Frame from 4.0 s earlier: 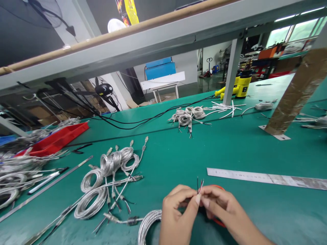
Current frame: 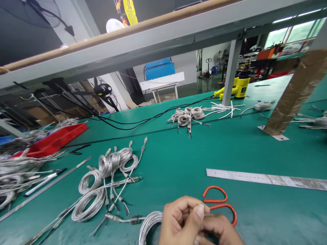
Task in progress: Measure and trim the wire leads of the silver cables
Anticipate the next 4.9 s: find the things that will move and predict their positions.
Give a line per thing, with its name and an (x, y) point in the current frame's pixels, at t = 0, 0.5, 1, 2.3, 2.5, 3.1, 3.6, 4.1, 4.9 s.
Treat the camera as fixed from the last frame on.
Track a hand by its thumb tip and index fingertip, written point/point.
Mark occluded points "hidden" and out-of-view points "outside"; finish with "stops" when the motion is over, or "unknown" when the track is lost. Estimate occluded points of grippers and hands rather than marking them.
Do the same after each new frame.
red-handled scissors: (216, 203) (216, 203) (213, 207) (224, 216) (224, 216) (224, 217) (224, 217) (222, 216) (223, 212)
coiled silver cable: (152, 229) (151, 229) (150, 227) (150, 228) (150, 228) (151, 228) (150, 229) (150, 229) outside
left hand: (205, 206)/(208, 214) (203, 203)/(208, 210) (200, 197)/(205, 207) (202, 201)/(210, 221) (203, 202)/(211, 222) (202, 201)/(211, 222) (202, 200)/(210, 222) (201, 199)/(210, 219) (200, 194)/(204, 201)

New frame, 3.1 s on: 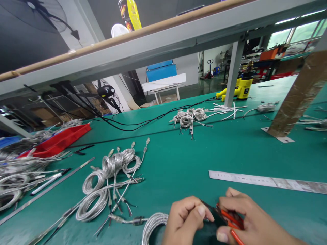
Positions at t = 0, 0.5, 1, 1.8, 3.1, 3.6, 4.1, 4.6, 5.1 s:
wide steel ruler: (269, 182) (269, 182) (269, 182) (269, 182) (249, 167) (241, 169) stops
coiled silver cable: (154, 229) (154, 230) (154, 230) outside (145, 233) (149, 229) stops
left hand: (206, 203)/(215, 225) (206, 203)/(214, 225) (204, 201)/(213, 222) (204, 196)/(207, 204) (203, 190)/(205, 198) (205, 199)/(207, 209) (205, 199)/(205, 208) (205, 201)/(206, 212) (205, 202)/(206, 212)
right hand: (214, 235)/(230, 230) (213, 235)/(230, 226) (209, 230)/(225, 229) (221, 193)/(221, 197) (209, 167)/(216, 182) (205, 172)/(214, 186) (206, 172)/(215, 187) (205, 174)/(217, 189) (205, 174)/(216, 189)

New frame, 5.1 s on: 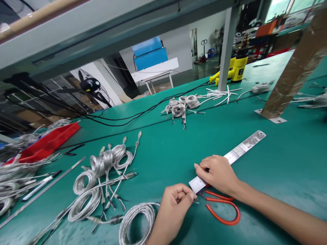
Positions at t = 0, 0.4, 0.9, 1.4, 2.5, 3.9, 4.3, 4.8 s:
wide steel ruler: (231, 158) (237, 151) (240, 150) stops
coiled silver cable: (137, 225) (135, 224) (133, 228) (134, 231) (130, 233) stops
left hand: (195, 192)/(196, 202) (188, 186)/(188, 177) (187, 184)/(176, 186) (183, 186)/(190, 185) (185, 195)/(186, 201) (180, 190)/(184, 191) (182, 187)/(182, 181) (181, 184)/(183, 185)
right hand: (196, 164)/(207, 178) (200, 152)/(208, 164) (184, 183)/(182, 189) (185, 183)/(180, 184) (179, 217)/(178, 226) (173, 224)/(180, 232) (174, 210)/(176, 220) (175, 206)/(179, 223)

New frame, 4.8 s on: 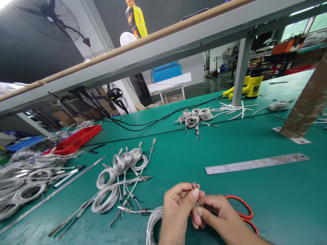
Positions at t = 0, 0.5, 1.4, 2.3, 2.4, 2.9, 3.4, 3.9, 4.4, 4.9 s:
red-handled scissors: (240, 214) (240, 214) (240, 214) (240, 214) (240, 214) (223, 217) (216, 215) (219, 210) stops
left hand: (200, 188)/(201, 189) (202, 194)/(203, 195) (200, 195)/(202, 207) (198, 189)/(198, 193) (198, 188)/(198, 192) (195, 187)/(197, 192) (196, 189)/(197, 195) (196, 191)/(198, 198) (197, 192)/(198, 201) (196, 192)/(198, 201)
right hand: (193, 207)/(196, 225) (193, 219)/(193, 230) (201, 196)/(200, 199) (208, 188)/(210, 196) (219, 198)/(220, 203) (236, 207)/(219, 201) (206, 202)/(211, 208) (202, 220)/(224, 215) (204, 224)/(227, 217) (204, 218)/(227, 216)

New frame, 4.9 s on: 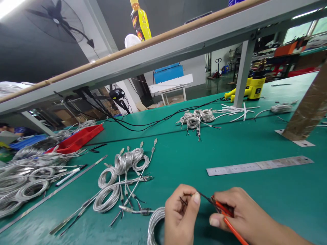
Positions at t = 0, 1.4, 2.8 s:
red-handled scissors: (223, 212) (221, 200) (221, 200)
left hand: (199, 193)/(200, 202) (212, 199)/(205, 199) (205, 196)/(206, 208)
right hand: (206, 219)/(230, 218) (207, 193)/(206, 200) (208, 187)/(209, 193)

